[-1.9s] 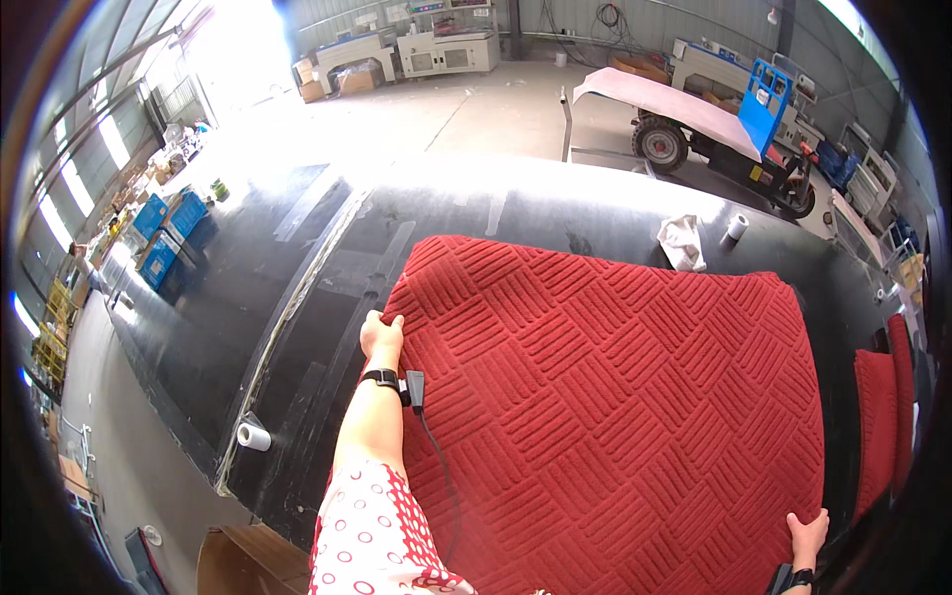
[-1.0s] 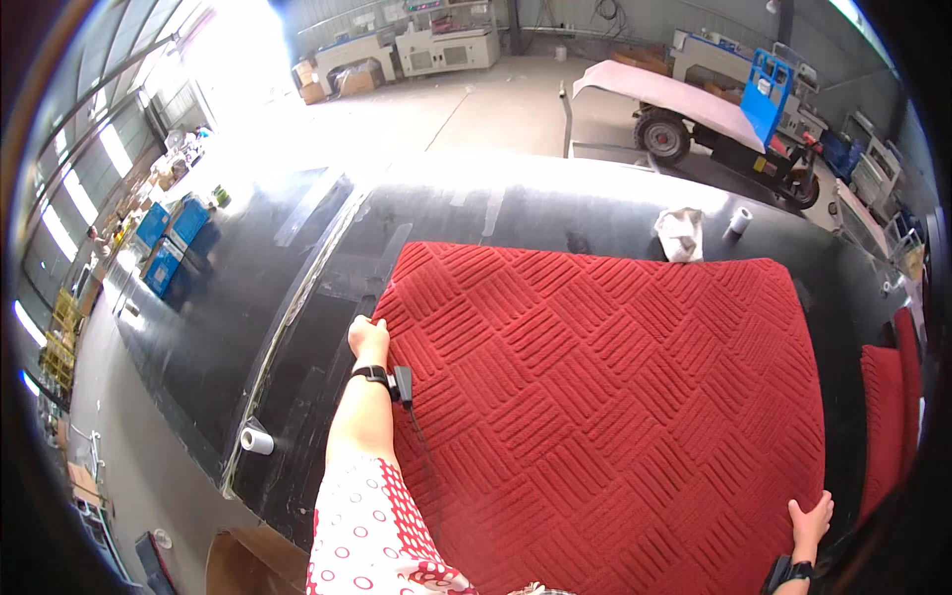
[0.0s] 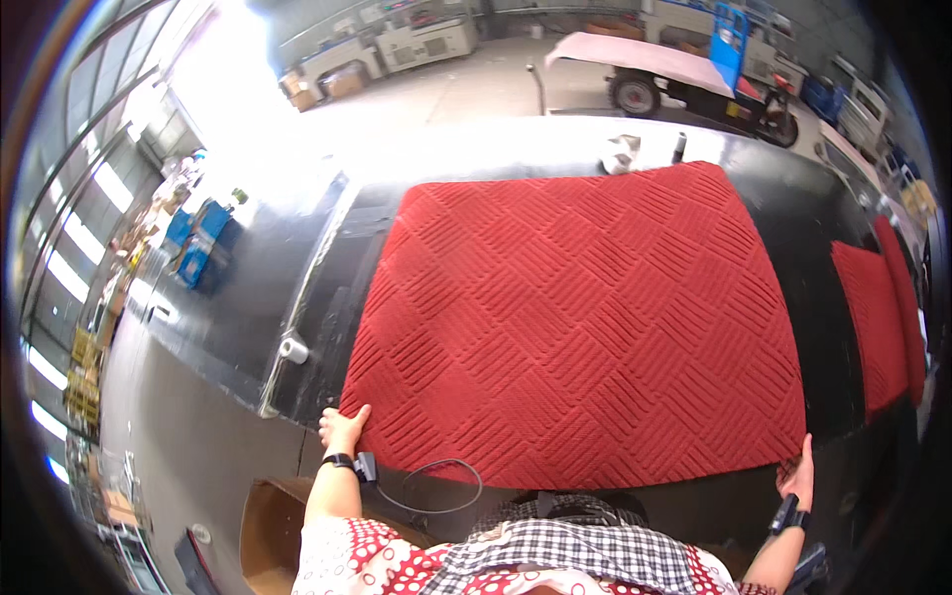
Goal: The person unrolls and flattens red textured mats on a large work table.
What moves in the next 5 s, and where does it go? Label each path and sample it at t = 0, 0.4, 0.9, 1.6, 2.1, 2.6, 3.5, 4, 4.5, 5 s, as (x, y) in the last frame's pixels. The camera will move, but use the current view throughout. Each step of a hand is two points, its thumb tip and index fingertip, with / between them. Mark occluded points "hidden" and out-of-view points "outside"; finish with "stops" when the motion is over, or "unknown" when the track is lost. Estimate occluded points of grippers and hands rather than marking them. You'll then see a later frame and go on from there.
red textured mat: (568, 320) (593, 326) (617, 341) (693, 368) (743, 376) (714, 360) (645, 332) (683, 333) (684, 325) (706, 319)
left hand: (370, 406)/(331, 410) (371, 405)/(337, 410) (352, 391)/(338, 395) (705, 409)/(729, 374) (725, 411)/(733, 372) (721, 409)/(734, 373) unknown
right hand: (809, 431)/(788, 439) (801, 422)/(801, 426) (762, 445)/(768, 438) (760, 480)/(750, 476) (773, 477)/(768, 476) (729, 474)/(742, 460) (780, 501)/(768, 485) (791, 477)/(794, 456) (797, 418)/(795, 423) (802, 385)/(784, 382)

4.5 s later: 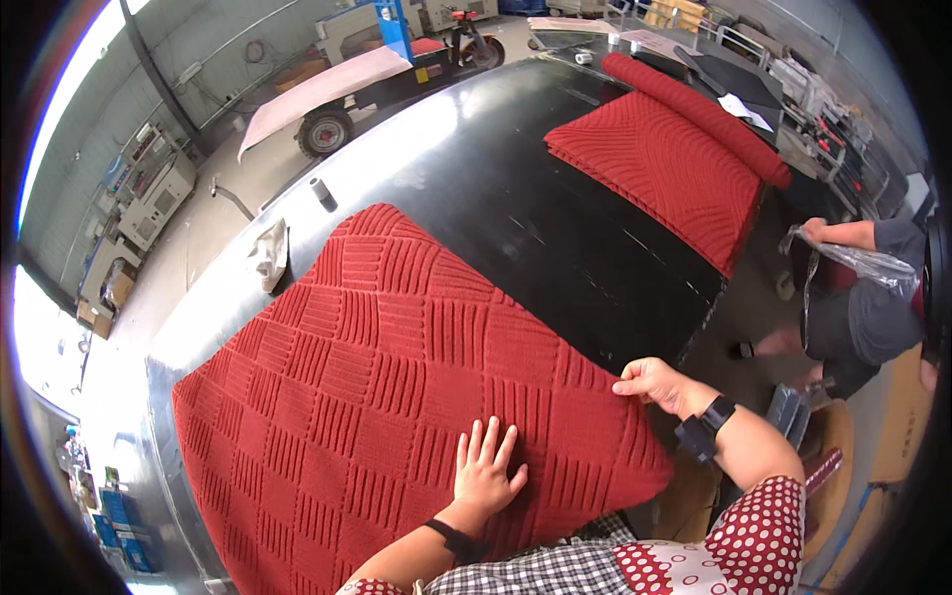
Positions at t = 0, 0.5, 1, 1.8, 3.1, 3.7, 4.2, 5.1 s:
red textured mat: (387, 409) (398, 377) (388, 383) (366, 371) (431, 308) (420, 360) (502, 349) (471, 387)
right hand: (613, 384)/(618, 384) (589, 352)/(567, 358) (499, 259)/(489, 273) (455, 242)/(472, 218) (603, 422)/(622, 413) (595, 371)/(617, 368) (652, 382)/(661, 390) (676, 380)/(673, 363)

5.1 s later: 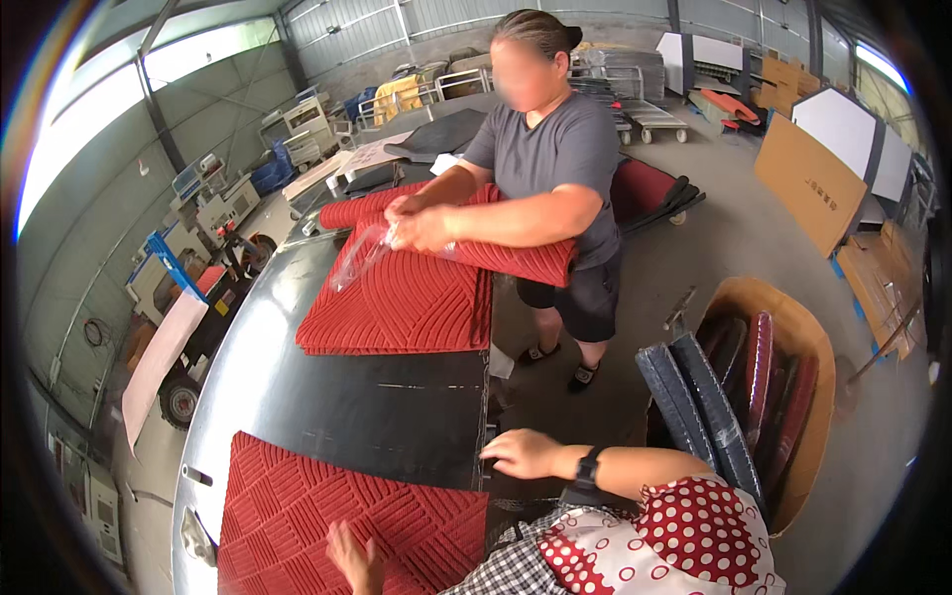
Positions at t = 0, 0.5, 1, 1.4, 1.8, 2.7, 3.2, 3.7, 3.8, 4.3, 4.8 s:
left hand: (368, 538)/(339, 521) outside stops
right hand: (498, 462)/(487, 451) (489, 451)/(436, 408) unknown

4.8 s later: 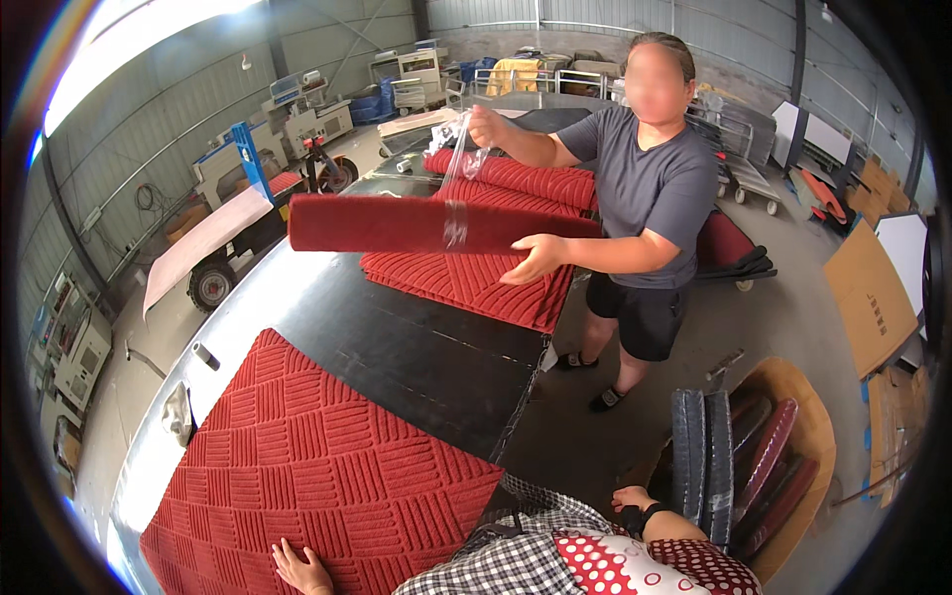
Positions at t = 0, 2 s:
rolled red textured mat: (454, 226) (443, 292)
left hand: (307, 548)/(282, 538) (399, 505)/(388, 474)
right hand: (610, 491)/(608, 493) (533, 269)/(511, 248)

